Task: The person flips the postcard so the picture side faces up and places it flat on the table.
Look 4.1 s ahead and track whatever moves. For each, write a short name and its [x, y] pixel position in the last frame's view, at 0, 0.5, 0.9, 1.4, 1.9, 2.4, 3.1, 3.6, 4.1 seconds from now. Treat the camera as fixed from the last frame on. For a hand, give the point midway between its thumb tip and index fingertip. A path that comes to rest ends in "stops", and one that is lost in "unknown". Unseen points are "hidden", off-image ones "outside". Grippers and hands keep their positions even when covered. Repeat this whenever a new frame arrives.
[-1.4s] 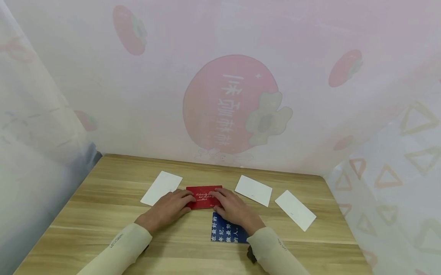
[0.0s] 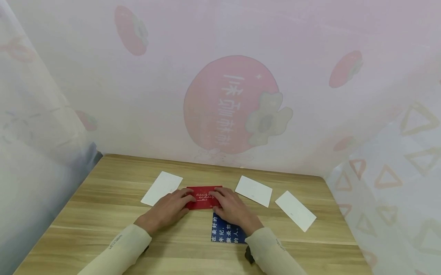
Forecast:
left hand: [185, 204] [182, 204] [179, 204] [176, 204] [171, 203] [166, 200] [161, 193] [157, 188] [156, 185]
right hand: [204, 199] [200, 198] [197, 196] [192, 195] [186, 195] [182, 195] [176, 199] [172, 202] [167, 200]

